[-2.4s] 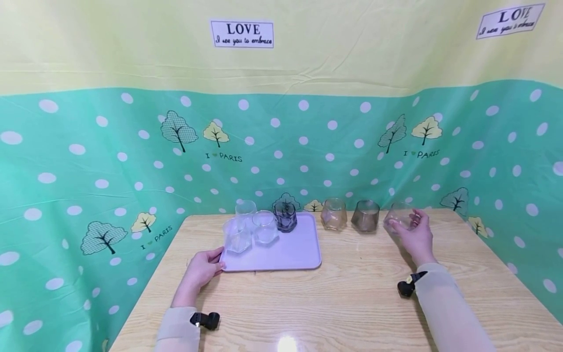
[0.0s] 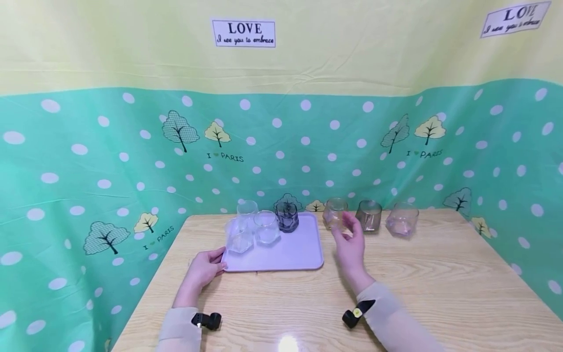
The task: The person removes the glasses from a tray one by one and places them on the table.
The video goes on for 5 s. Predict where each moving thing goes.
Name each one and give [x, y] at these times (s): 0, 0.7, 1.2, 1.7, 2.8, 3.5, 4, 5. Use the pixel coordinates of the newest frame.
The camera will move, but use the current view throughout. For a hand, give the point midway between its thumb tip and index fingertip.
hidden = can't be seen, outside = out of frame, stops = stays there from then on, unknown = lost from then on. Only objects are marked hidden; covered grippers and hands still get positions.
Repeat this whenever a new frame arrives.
dark smoky textured glass: [288, 216] [288, 216] [287, 216] [288, 216] [289, 218] [293, 221] [300, 224] [336, 240]
right hand: [336, 220] [293, 214] [289, 211] [286, 211] [288, 218] [292, 219] [302, 222] [339, 239]

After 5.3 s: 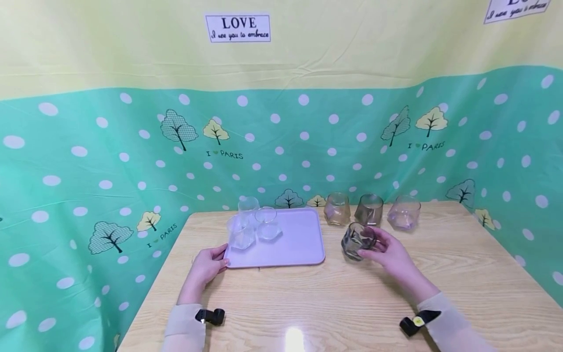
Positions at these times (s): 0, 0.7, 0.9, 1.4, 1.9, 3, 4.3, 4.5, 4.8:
dark smoky textured glass: [358, 242] [421, 239] [435, 236] [445, 222] [442, 219] stops
right hand: [362, 240] [425, 238] [439, 235] [452, 219] [449, 215] [448, 218] [452, 216] [453, 215] [447, 217]

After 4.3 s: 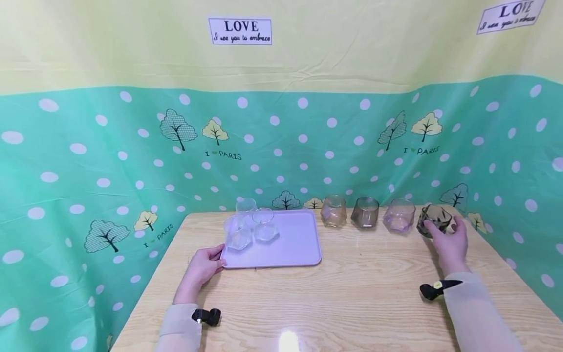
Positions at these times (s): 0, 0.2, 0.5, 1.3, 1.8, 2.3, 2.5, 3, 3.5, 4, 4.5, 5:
right hand: [446, 219] [446, 218] [441, 219] [431, 224] [357, 229] [290, 232] [277, 230] [266, 225] [263, 225] [264, 225] [265, 225] [271, 224]

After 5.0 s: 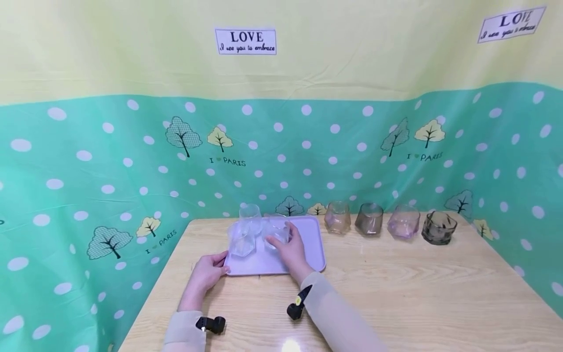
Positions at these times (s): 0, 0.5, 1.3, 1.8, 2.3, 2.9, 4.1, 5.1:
clear hexagonal glass: [277, 234] [301, 238] [335, 239] [343, 241] stops
right hand: [275, 230] [297, 236] [333, 239] [343, 240] [344, 241] [344, 240] [344, 241] [345, 236]

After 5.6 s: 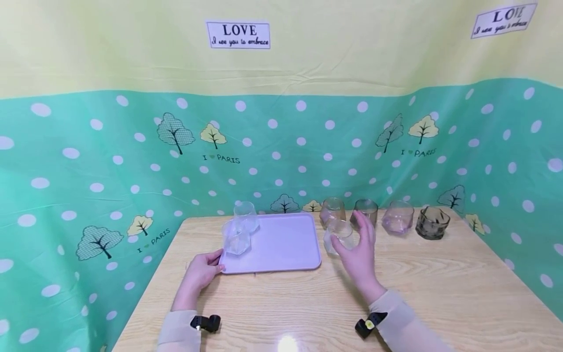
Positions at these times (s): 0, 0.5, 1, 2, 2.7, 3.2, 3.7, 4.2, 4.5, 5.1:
clear hexagonal glass: [237, 240] [237, 240] [237, 240] [237, 238] [237, 237] [238, 238] [240, 239] [242, 238] [247, 239] [272, 244]
right hand: [341, 225] [299, 234] [253, 248] [233, 240] [234, 237] [234, 239] [237, 240] [239, 238] [245, 236] [271, 243]

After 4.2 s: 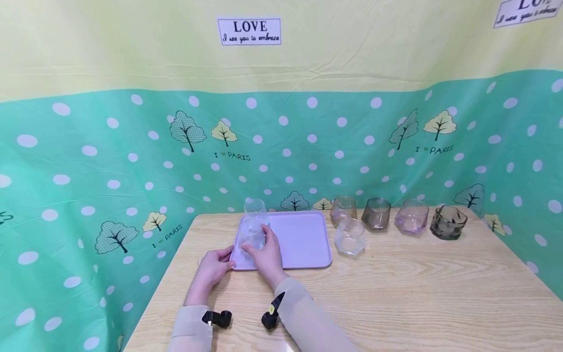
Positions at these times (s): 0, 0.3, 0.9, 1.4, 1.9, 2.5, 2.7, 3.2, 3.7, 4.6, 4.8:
clear hexagonal glass: [252, 236] [257, 237] [282, 242] [319, 257] [366, 269] [391, 245] [390, 242] [388, 240] stops
right hand: [249, 236] [255, 233] [281, 241] [318, 255] [368, 266] [394, 242] stops

